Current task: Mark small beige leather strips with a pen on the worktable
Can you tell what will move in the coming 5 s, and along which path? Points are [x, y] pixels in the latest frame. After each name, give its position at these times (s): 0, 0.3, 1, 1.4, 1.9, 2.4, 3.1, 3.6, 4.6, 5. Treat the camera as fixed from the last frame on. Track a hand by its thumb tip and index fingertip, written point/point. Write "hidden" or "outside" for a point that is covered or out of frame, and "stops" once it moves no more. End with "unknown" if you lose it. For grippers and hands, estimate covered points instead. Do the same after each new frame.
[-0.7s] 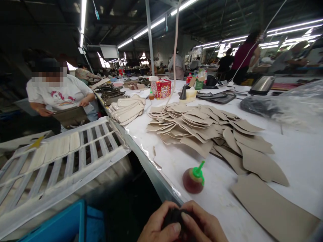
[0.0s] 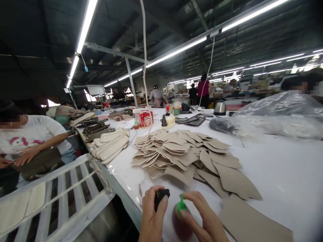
small black cloth rag: [161, 198] [169, 196] [177, 207] [179, 209] [175, 206] [169, 205] [175, 208] [165, 209] [175, 212] [175, 212]
left hand: [164, 196]/[163, 191] [169, 195]/[167, 187] [177, 208]/[173, 191] [185, 207]/[183, 201] [179, 208]/[182, 211] [173, 204]/[176, 205] [182, 211]/[183, 208] [169, 204]/[171, 205] [178, 208]/[184, 204] [178, 206]/[181, 207]
right hand: [185, 210]/[180, 199] [181, 211]/[178, 196] [183, 212]/[180, 207] [185, 213]/[182, 209] [185, 219]/[181, 212] [184, 215]/[181, 212] stops

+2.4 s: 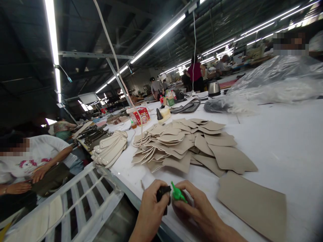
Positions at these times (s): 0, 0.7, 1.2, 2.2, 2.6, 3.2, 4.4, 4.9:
small black cloth rag: [163, 195] [168, 197] [159, 199] [169, 200] [168, 200] [140, 209] [169, 204] [159, 205]
left hand: [168, 193]/[171, 193] [176, 197]/[178, 195] [164, 193]/[166, 194] [173, 196]/[178, 191] [171, 194]/[175, 194] [143, 189]/[142, 193] [170, 202]/[175, 201] [170, 199]/[169, 206]
right hand: [179, 201]/[177, 198] [178, 200]/[177, 198] [179, 203]/[178, 199] [178, 201]/[176, 197] [178, 201]/[177, 198] [179, 202]/[178, 198] [179, 201]/[177, 197] [182, 209]/[175, 189]

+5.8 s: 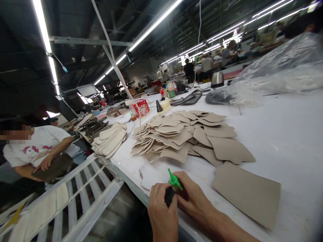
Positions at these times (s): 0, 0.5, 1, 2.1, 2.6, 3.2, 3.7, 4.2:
small black cloth rag: [169, 196] [162, 205] [171, 196] [151, 195] [166, 201] [163, 202] [159, 201] [151, 202]
round squeeze bottle with green nozzle: [175, 186] [174, 185] [175, 184] [174, 186] [175, 186] [173, 187] [171, 191] [170, 193]
left hand: [169, 192]/[173, 190] [171, 193]/[171, 198] [171, 189]/[173, 188] [162, 185]/[160, 192] [174, 191]/[173, 192] [167, 194]/[169, 192] [161, 194]/[164, 194] [159, 193]/[160, 198]
right hand: [175, 192]/[171, 182] [174, 193]/[171, 182] [174, 190]/[171, 183] [175, 195]/[171, 180] [175, 192]/[170, 177] [173, 196]/[168, 182] [173, 198]/[168, 188] [174, 202]/[167, 188]

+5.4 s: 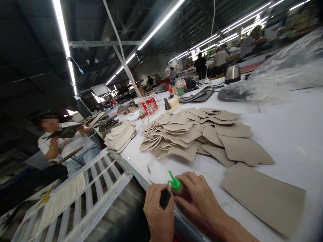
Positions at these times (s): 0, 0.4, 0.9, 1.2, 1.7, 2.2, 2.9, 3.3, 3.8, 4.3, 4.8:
small black cloth rag: [165, 198] [161, 195] [165, 192] [164, 192] [157, 195] [163, 191] [160, 191] [161, 189] [163, 190] [166, 190] [163, 193]
left hand: [168, 189]/[171, 190] [170, 185]/[171, 187] [170, 183]/[171, 187] [170, 184]/[172, 187] [165, 186]/[167, 190] [170, 182]/[172, 187] [169, 182]/[170, 187] [169, 180]/[170, 184] [171, 181]/[171, 190] [170, 183]/[170, 182] [168, 185]/[170, 186]

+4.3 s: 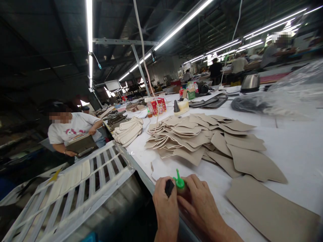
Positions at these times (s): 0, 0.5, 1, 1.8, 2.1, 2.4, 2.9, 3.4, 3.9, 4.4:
small black cloth rag: [169, 188] [166, 191] [169, 188] [169, 188] [169, 190] [171, 190] [171, 190] [165, 194] [154, 196] [128, 201]
left hand: [174, 182]/[174, 181] [172, 183]/[173, 185] [170, 182]/[175, 176] [170, 182]/[175, 180] [169, 184]/[175, 180] [169, 184]/[175, 179] [171, 184]/[175, 180] [171, 189]/[174, 190] [162, 186]/[161, 189] [127, 183]/[125, 187]

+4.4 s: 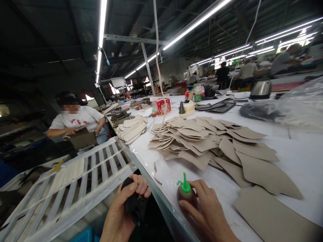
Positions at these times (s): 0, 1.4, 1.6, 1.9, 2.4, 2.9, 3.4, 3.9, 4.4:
small black cloth rag: [135, 202] [167, 189] [166, 191] [165, 196] [159, 199] [158, 184] [172, 191] [175, 193] [167, 198]
left hand: [135, 183]/[133, 186] [176, 183]/[175, 188] [175, 184]/[174, 189] [174, 186]/[173, 188] [170, 187]/[168, 190] [169, 181]/[169, 182] [175, 190]/[180, 190] [174, 190]/[178, 190] [177, 197]/[177, 201]
right hand: [185, 200]/[184, 188] [187, 197]/[184, 182] stops

